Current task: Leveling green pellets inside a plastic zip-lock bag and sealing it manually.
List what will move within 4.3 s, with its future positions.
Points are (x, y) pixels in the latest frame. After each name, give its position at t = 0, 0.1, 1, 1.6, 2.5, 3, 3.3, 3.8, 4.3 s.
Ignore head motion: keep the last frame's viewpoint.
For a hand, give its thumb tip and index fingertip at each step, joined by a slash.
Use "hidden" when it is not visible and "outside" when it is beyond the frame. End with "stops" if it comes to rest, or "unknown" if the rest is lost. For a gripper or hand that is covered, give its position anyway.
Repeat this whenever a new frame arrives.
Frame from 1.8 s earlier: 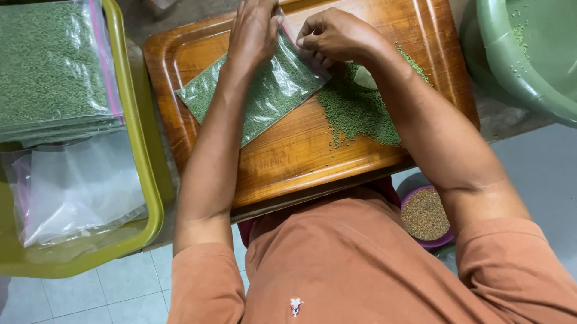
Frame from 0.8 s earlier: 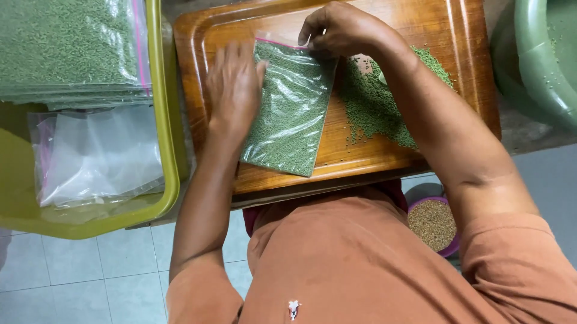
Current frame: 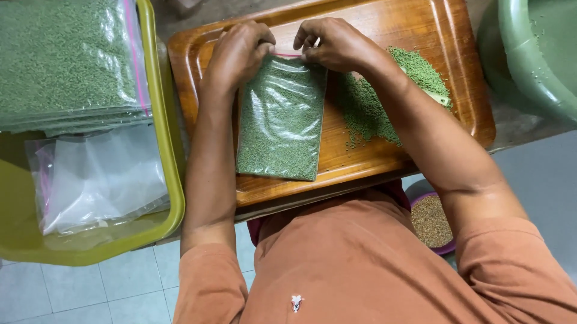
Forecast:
left hand: (273, 50)/(274, 51) (270, 47)/(271, 47) (265, 59)/(259, 55) (271, 58)/(268, 49) (274, 51)/(276, 54) stops
right hand: (302, 59)/(297, 49) (299, 60)/(295, 52) (301, 68)/(299, 60) (302, 57)/(306, 65) (310, 57)/(315, 62) (305, 57)/(311, 63) (303, 56)/(308, 62) (300, 54)/(303, 61) (294, 55)/(296, 61)

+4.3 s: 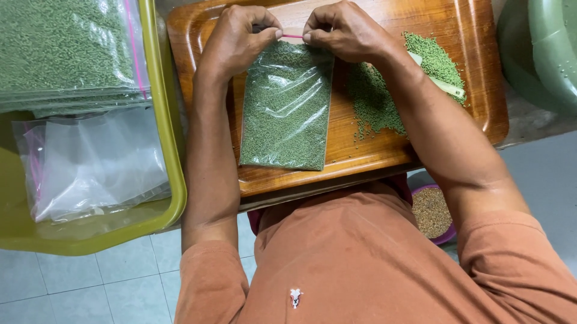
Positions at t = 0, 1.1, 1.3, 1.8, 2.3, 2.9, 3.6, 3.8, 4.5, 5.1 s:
left hand: (280, 31)/(282, 35) (293, 46)/(289, 47) (297, 44)/(289, 52) (296, 41)/(292, 51) (298, 43)/(292, 48) (287, 44)/(285, 43) (270, 42)/(266, 42) (261, 39)/(258, 40) (246, 32)/(247, 35) (252, 36)/(252, 37)
right hand: (304, 36)/(307, 43) (304, 43)/(303, 45) (302, 46)/(300, 43) (302, 46)/(300, 44) (300, 42)/(301, 44) (301, 44)/(305, 46) (307, 42)/(309, 45) (307, 41)/(309, 45) (313, 39)/(315, 44) (271, 39)/(268, 44)

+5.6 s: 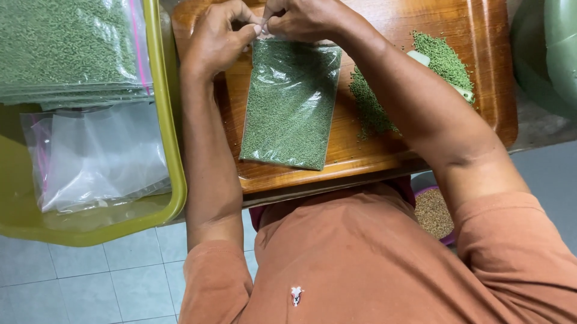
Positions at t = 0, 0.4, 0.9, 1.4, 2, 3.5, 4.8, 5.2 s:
left hand: (260, 25)/(258, 30) (260, 28)/(258, 30) (258, 26)/(256, 30) (277, 28)/(268, 33) (271, 24)/(265, 29) (274, 29)/(268, 31) (264, 18)/outside (331, 142)/(303, 105)
right hand: (269, 26)/(263, 32) (276, 29)/(269, 34) (288, 31)/(289, 37) (292, 29)/(293, 37) (319, 30)/(322, 36) (326, 37)/(330, 39) (347, 34)/(346, 34) (359, 54)/(351, 40)

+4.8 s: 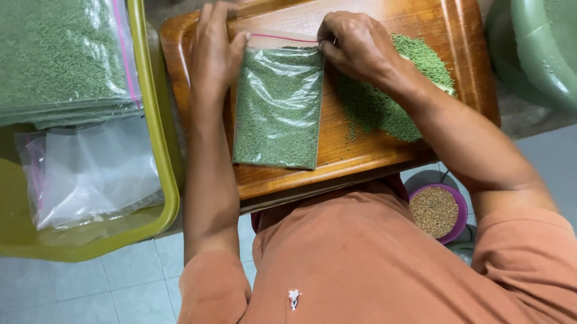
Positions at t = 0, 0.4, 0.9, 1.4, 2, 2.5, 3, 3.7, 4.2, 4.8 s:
zip-lock bag of green pellets: (279, 101) (281, 101) (284, 109) (279, 113) (286, 78) (283, 81) stops
left hand: (246, 32)/(237, 14) (318, 146)/(288, 112) (295, 148)/(270, 121) (285, 89)/(260, 60) (300, 40)/(291, 8) (301, 155)/(295, 144) (287, 152)/(288, 149) (288, 148)/(287, 149) (296, 141)/(295, 144) (295, 141)/(297, 145)
right hand: (327, 42)/(325, 42) (339, 60)/(329, 47) (343, 129)/(330, 106) (309, 166)/(304, 164) (270, 170)/(258, 157) (352, 135)/(349, 130) (332, 127)/(333, 128) (319, 134)/(322, 135) (310, 133)/(312, 136) (324, 130)/(329, 132)

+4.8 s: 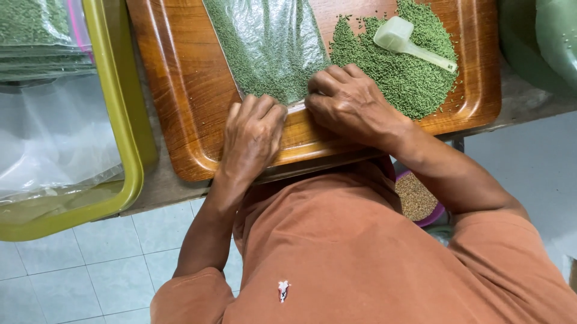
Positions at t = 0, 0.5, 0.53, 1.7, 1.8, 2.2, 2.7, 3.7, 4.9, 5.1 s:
zip-lock bag of green pellets: (267, 40) (267, 37) (266, 38) (265, 41) (265, 42) (266, 38) (267, 42) (269, 46) (265, 51) (264, 52)
left hand: (281, 114)/(283, 119) (280, 115)/(281, 115) (280, 115)/(281, 115) (323, 99)/(323, 101) (322, 100)/(321, 104) (281, 117)/(285, 121) (250, 124)/(250, 130) (252, 120)/(250, 122) (215, 114)/(217, 107) (214, 119)/(218, 109)
right hand: (313, 104)/(319, 106) (333, 93)/(340, 92) (335, 92)/(341, 92) (338, 95)/(340, 95) (338, 95)/(338, 95) (331, 94)/(335, 98) (334, 92)/(338, 97) (265, 116)/(267, 118) (233, 83)/(211, 26) (235, 104)/(202, 58)

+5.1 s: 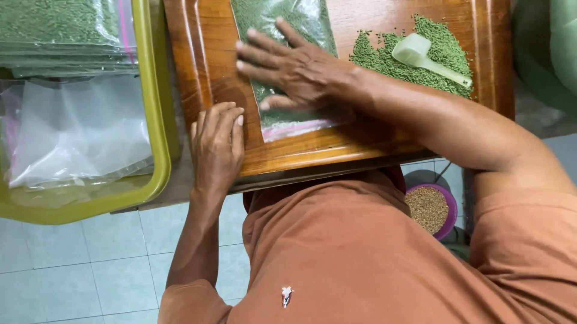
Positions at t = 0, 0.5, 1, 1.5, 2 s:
left hand: (238, 120)/(242, 111) (259, 121)/(256, 102) (276, 132)/(286, 127) (282, 43)/(284, 16) (268, 37)/(264, 6)
right hand: (261, 107)/(231, 63) (255, 84)/(233, 54) (268, 22)/outside (313, 124)/(310, 114) (338, 100)/(330, 101)

